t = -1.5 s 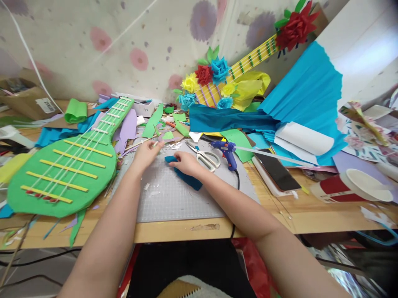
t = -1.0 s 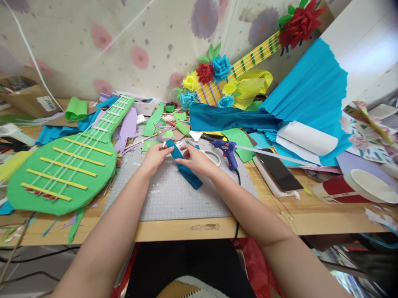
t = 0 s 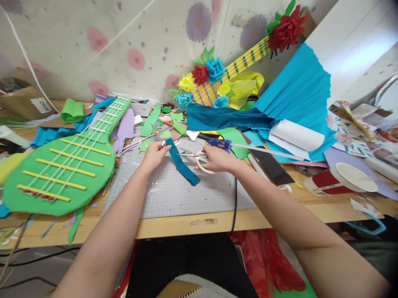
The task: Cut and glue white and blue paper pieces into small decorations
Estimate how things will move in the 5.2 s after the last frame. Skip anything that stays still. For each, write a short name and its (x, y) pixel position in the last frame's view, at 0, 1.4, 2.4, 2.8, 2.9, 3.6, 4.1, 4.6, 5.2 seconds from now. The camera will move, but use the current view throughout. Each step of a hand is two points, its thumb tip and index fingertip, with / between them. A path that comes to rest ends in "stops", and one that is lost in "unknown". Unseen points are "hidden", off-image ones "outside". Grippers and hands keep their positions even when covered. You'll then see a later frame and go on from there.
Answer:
long blue paper strip: (182, 166) (189, 174) stops
small blue paper piece: hidden (161, 138) (183, 153) (188, 154) (187, 154) (190, 158) stops
white-handled scissors: (199, 159) (199, 151) (208, 161) stops
blue hot glue gun: (221, 146) (221, 146) (221, 146) (221, 146) (221, 146) (223, 149) (219, 141) (207, 153) (205, 153)
small white paper piece: (164, 143) (152, 138) (176, 152) (174, 146) (175, 145) (176, 146) (182, 153) stops
left hand: (172, 147)/(167, 152) (161, 139)/(156, 146) (183, 154)/(178, 154) (174, 148)/(175, 150) (177, 149)/(178, 151) (179, 150)/(179, 152) (183, 156)/(183, 157) stops
right hand: (195, 168)/(203, 156) (200, 154)/(206, 154) (187, 155)/(184, 156) (188, 158)/(186, 148) (189, 156)/(187, 144) (220, 159)/(228, 157) (214, 144)/(213, 151) (202, 158)/(202, 156) (200, 159)/(202, 158)

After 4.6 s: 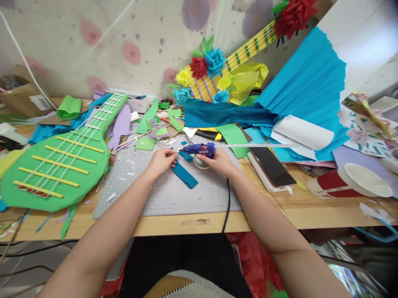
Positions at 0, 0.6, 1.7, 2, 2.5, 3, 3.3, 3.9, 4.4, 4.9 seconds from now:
small blue paper piece: (186, 156) (186, 156) (186, 156) (186, 156) (186, 156) (184, 154) (183, 154) (185, 151) (190, 147) (189, 150)
blue hot glue gun: (202, 151) (200, 151) (204, 148) (218, 142) (220, 145) stops
small white paper piece: (176, 152) (177, 152) (178, 152) (178, 150) (170, 142) (171, 142) (170, 142) (170, 141) (176, 146) (180, 150)
left hand: (180, 154)/(178, 156) (181, 155)/(178, 156) (179, 155)/(179, 157) (179, 154)/(179, 155) (171, 146)/(171, 147) (171, 145)/(172, 146) (171, 144)/(172, 144) (170, 143)/(171, 143) (178, 149)/(176, 150) (182, 154)/(179, 155)
right hand: (197, 156)/(198, 154) (195, 157)/(197, 157) (199, 153)/(200, 152) (212, 146)/(215, 148) (220, 153)/(231, 154) (185, 155)/(185, 146) (185, 157)/(183, 149) (186, 153)/(186, 142) (193, 153)/(190, 139) (189, 148)/(192, 143)

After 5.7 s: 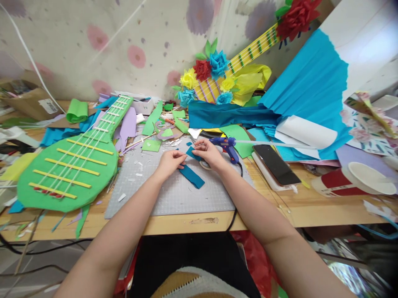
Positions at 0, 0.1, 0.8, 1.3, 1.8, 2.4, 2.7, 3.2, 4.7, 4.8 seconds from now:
left hand: (190, 156)/(187, 157) (189, 157)/(187, 157) (191, 157)/(187, 157) (187, 154)/(185, 155) (184, 154)/(182, 155) (182, 154)/(181, 155) (183, 155)/(182, 155) (184, 155)/(184, 156) (185, 156)/(183, 150) (184, 155)/(183, 151)
right hand: (192, 152)/(195, 145) (192, 152)/(196, 145) (189, 153)/(195, 145) (195, 149)/(195, 141) (194, 156)/(183, 150) (197, 155)/(186, 148) (197, 155)/(186, 148) (188, 152)/(185, 153) stops

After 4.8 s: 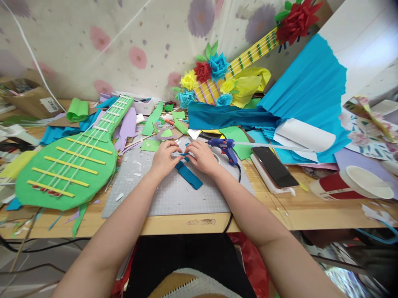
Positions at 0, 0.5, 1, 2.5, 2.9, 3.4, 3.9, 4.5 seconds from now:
small blue paper piece: (185, 156) (188, 150) (189, 150) (189, 150) (184, 147) stops
left hand: (183, 156)/(182, 152) (186, 153)/(181, 152) (186, 152)/(182, 153) (183, 151)/(186, 154) (186, 147)/(191, 154) (189, 152)/(187, 155) stops
right hand: (186, 155)/(185, 154) (186, 153)/(186, 149) (186, 153)/(187, 148) (187, 150)/(189, 143) (188, 148)/(196, 143) stops

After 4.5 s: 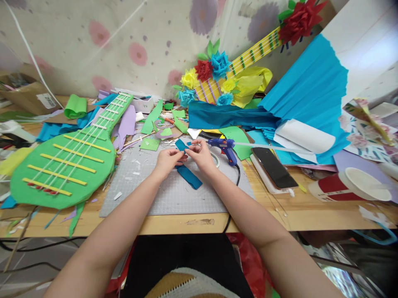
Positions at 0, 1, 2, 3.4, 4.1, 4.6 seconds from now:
small blue paper piece: (182, 146) (180, 145) (167, 139) (172, 142) stops
white-handled scissors: (211, 159) (211, 159) (200, 155) (195, 157) (199, 147) (197, 152)
left hand: (188, 151)/(185, 155) (187, 151)/(186, 154) (175, 145)/(174, 148) (178, 146)/(178, 147) (181, 149)/(177, 151) (181, 150)/(176, 154)
right hand: (185, 150)/(193, 144) (188, 147)/(196, 140) (200, 159)/(206, 152) (188, 161)/(195, 164) (193, 154)/(202, 152) (194, 151)/(196, 146)

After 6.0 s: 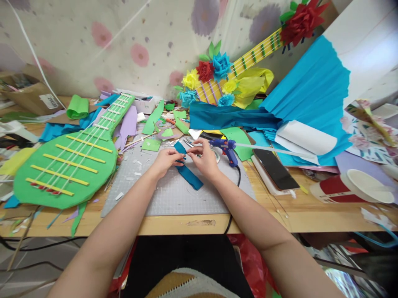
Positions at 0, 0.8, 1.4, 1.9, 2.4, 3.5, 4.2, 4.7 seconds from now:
small blue paper piece: (180, 148) (180, 148) (174, 145) (171, 143) (175, 148) stops
blue hot glue gun: (227, 148) (227, 148) (227, 148) (221, 145) (208, 149) stops
left hand: (188, 154)/(183, 158) (187, 155)/(183, 158) (181, 152)/(177, 155) (176, 149)/(173, 152) (180, 155)/(176, 157) (181, 157)/(177, 158) (180, 153)/(175, 154) (182, 153)/(177, 156)
right hand: (189, 154)/(193, 144) (189, 155)/(188, 146) (208, 163)/(213, 166) (216, 154)/(223, 156) (204, 156)/(208, 161) (201, 157)/(201, 153) stops

